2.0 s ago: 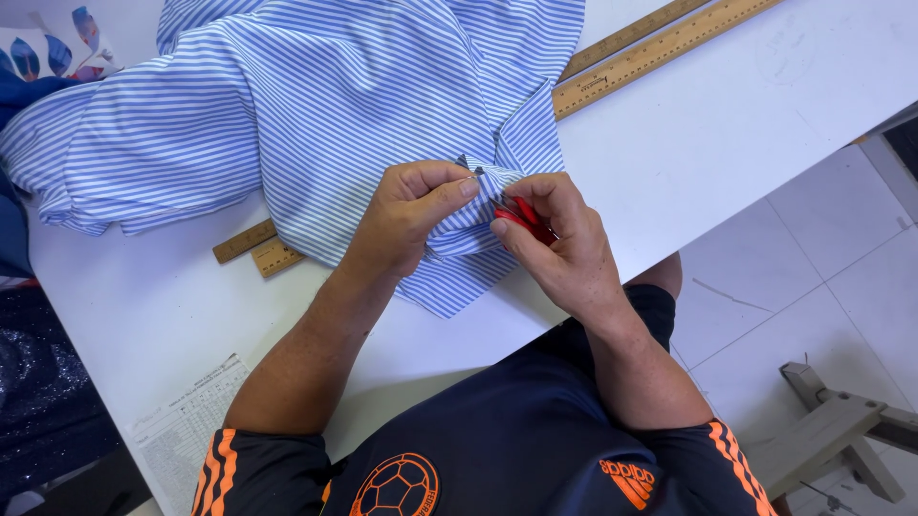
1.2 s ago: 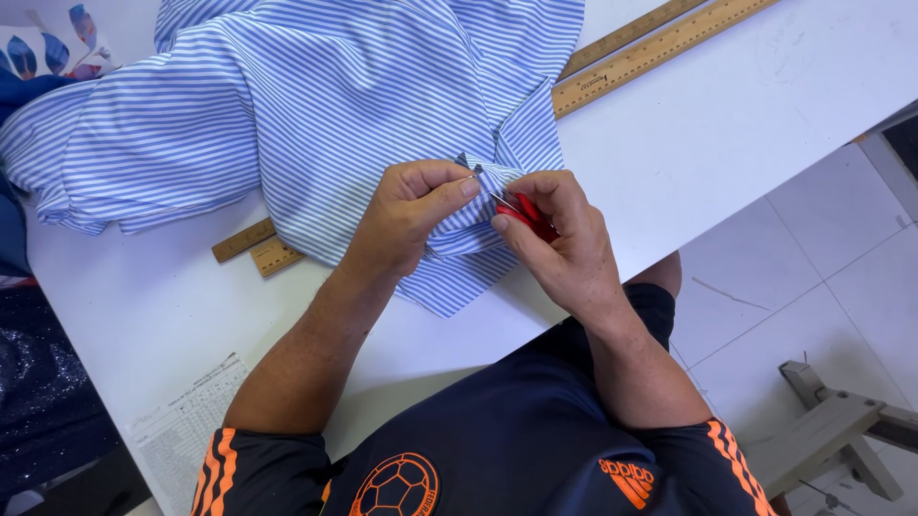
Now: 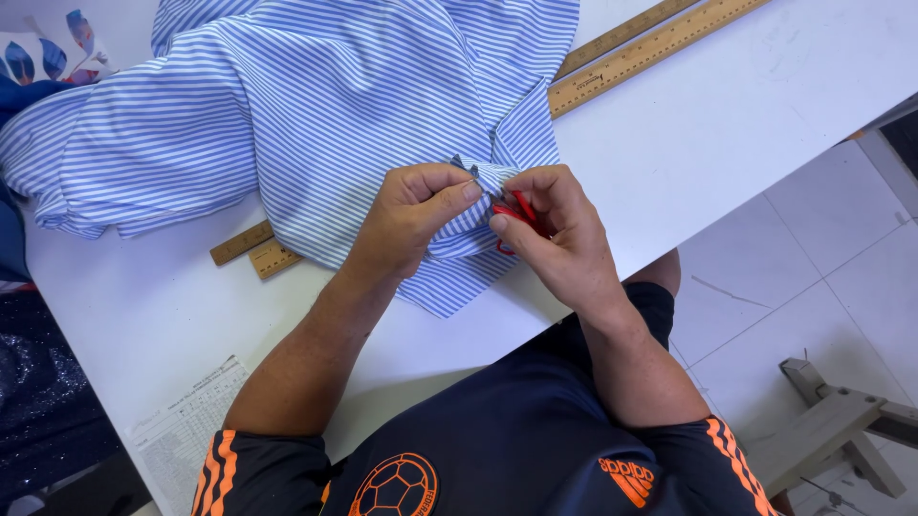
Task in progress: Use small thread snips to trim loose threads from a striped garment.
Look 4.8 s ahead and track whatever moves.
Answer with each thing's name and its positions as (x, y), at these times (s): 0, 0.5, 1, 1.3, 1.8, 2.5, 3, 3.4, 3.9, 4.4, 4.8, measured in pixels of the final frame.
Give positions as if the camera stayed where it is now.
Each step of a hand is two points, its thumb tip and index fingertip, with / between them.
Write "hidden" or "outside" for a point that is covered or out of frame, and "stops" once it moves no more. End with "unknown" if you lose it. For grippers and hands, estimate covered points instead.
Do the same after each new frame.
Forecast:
red thread snips: (519, 214) (517, 214) (532, 190) (538, 182) (521, 204) (516, 207) (512, 205) (499, 212) (501, 212) (520, 240) (524, 227)
left hand: (473, 185)/(493, 192) (476, 188)/(489, 196) (476, 198)/(489, 201) (469, 196)/(476, 198) (461, 177)/(474, 190) (463, 183)/(477, 195) (467, 186)/(480, 196) (475, 194)/(486, 201) (477, 195)/(489, 201) (465, 182)/(466, 158) (459, 191)/(464, 158)
right hand: (491, 219)/(505, 188) (503, 216)/(513, 182) (505, 201)/(517, 152) (509, 192)/(527, 147) (496, 207)/(503, 175) (491, 215)/(495, 182) (490, 215)/(497, 176) (490, 213)/(493, 152) (495, 217)/(497, 151) (485, 217)/(477, 202) (490, 202)/(480, 202)

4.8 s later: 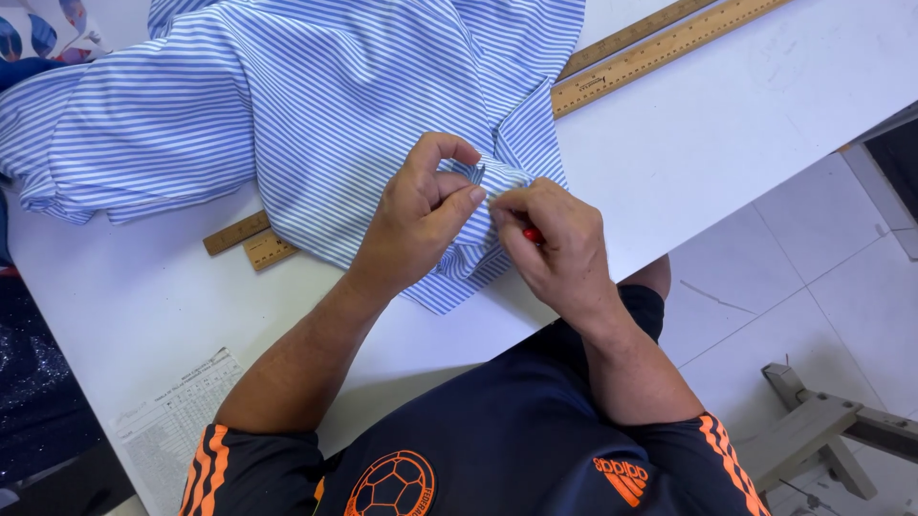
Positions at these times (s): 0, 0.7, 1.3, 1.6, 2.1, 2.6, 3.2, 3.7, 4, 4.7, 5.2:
blue and white striped shirt: (340, 116) (340, 121) (344, 118) (355, 128) (375, 130) (409, 151) (335, 110) (330, 129) (340, 125) (334, 132) (325, 125)
red thread snips: (532, 234) (553, 226) (573, 210) (682, 19) hidden hidden (557, 167) (596, 171) (600, 159) (559, 226) (536, 236)
left hand: (468, 195)/(475, 162) (453, 181)/(458, 156) (454, 177)/(453, 156) (462, 182)/(462, 172) (484, 212)/(481, 192) (476, 148)/(497, 102) (397, 181)/(416, 169) (467, 196)/(488, 192) (466, 193)/(488, 202) (465, 190)/(482, 207) (478, 192)/(483, 214)
right hand: (500, 207)/(490, 207) (510, 204)/(508, 187) (539, 172)/(535, 173) (675, 17)/(677, 30) (620, 70)/(596, 34) (481, 131)/(460, 114) (519, 177)/(520, 167) (551, 170)/(551, 174) (557, 154)/(556, 155) (530, 230)/(539, 204) (508, 241)/(515, 202)

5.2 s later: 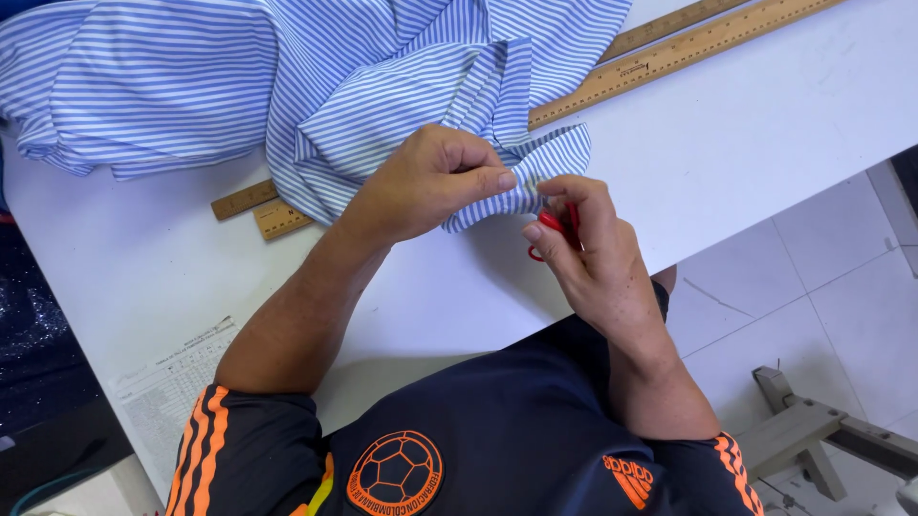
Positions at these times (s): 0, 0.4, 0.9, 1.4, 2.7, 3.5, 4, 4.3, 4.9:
blue and white striped shirt: (354, 86) (368, 92) (377, 99) (380, 98) (389, 101) stops
red thread snips: (559, 224) (566, 205) (579, 196) (581, 204) (552, 219) (550, 212) (540, 211) (557, 206) (556, 218)
left hand: (504, 173)/(508, 196) (506, 181)/(501, 211) (500, 194)/(513, 205) (503, 187)/(512, 193) (511, 169)/(527, 181) (515, 175)/(529, 184) (510, 180)/(521, 188) (517, 187)/(525, 188) (512, 164)/(528, 181)
right hand: (530, 226)/(542, 186) (544, 207)/(538, 196) (553, 193)/(550, 184) (562, 207)/(570, 184) (534, 218)/(536, 192) (535, 214)/(540, 188) (527, 212)/(538, 175) (544, 207)/(555, 175) (543, 217)/(544, 192)

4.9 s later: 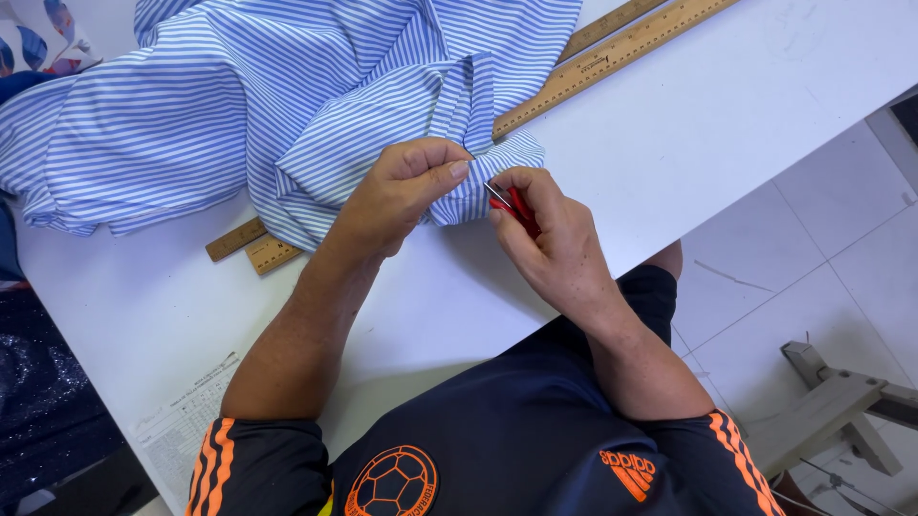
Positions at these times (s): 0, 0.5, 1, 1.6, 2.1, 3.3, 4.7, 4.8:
red thread snips: (514, 209) (514, 211) (511, 206) (518, 235) (529, 172) (509, 210) stops
right hand: (500, 210)/(497, 185) (500, 211)/(496, 189) (496, 208)/(500, 178) (502, 212)/(509, 176) (502, 184)/(496, 119) (491, 214)/(493, 187) stops

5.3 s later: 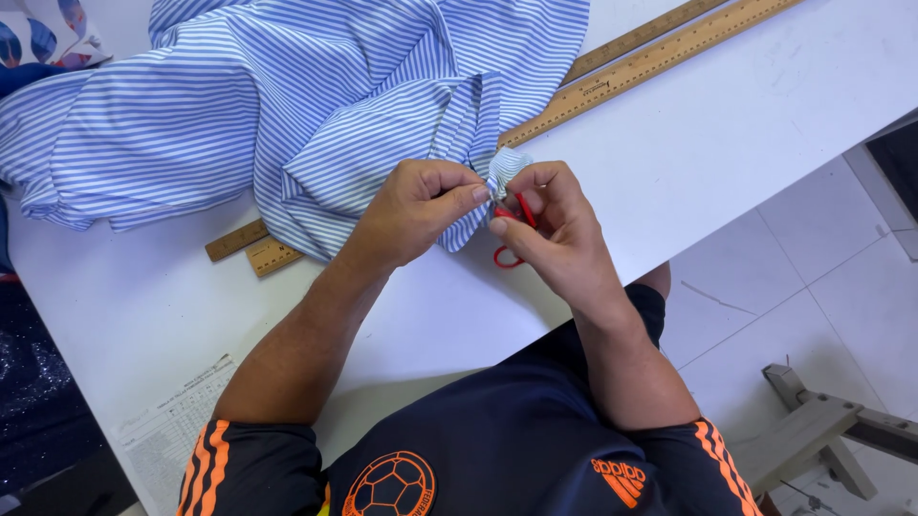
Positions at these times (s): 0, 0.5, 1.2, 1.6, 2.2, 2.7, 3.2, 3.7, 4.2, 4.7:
red thread snips: (515, 216) (527, 223) (525, 223) (524, 223) (526, 222) (516, 222) (508, 219) (542, 239) (542, 227) (540, 200)
left hand: (483, 186)/(497, 201) (482, 184)/(497, 198) (481, 187)/(497, 201) (480, 187)/(497, 201) (477, 190)/(496, 202) (481, 192)/(495, 207) (486, 197)/(494, 210) (483, 186)/(497, 198) (479, 175)/(490, 187) (458, 186)/(464, 198)
right hand: (496, 229)/(511, 191) (507, 228)/(513, 202) (508, 228)/(512, 205) (505, 229)/(511, 203) (507, 227)/(511, 203) (492, 225)/(508, 186) (504, 221)/(506, 164) (499, 219)/(514, 205) (507, 205)/(506, 218) (645, 16)/(641, 21)

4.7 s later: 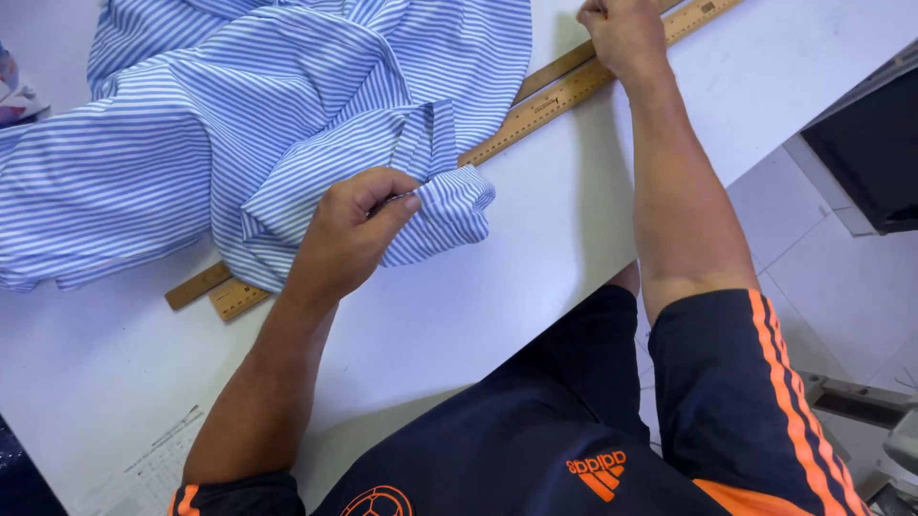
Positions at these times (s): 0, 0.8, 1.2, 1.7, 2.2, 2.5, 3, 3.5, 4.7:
blue and white striped shirt: (296, 155) (280, 150) (274, 153) (276, 153) (286, 153) (287, 154) (290, 155) (289, 156) (278, 150)
red thread snips: (499, 207) (492, 162) (508, 200) (467, 232) (465, 235) (465, 235) (466, 236) (465, 236) (453, 227)
left hand: (416, 201)/(423, 211) (410, 202)/(429, 207) (415, 203)/(430, 207) (421, 193)/(435, 204) (428, 198)/(442, 209) (426, 201)/(440, 212) (427, 202)/(443, 214) (429, 203)/(443, 215) (434, 203)/(445, 213)
right hand: (588, 15)/(584, 20) (448, 182)/(433, 156) (485, 206)/(490, 169) (451, 237)/(457, 220) (449, 237)/(453, 221) (449, 236)/(453, 220) (450, 237)/(452, 220) (451, 238)/(453, 222) (451, 229)/(448, 167)

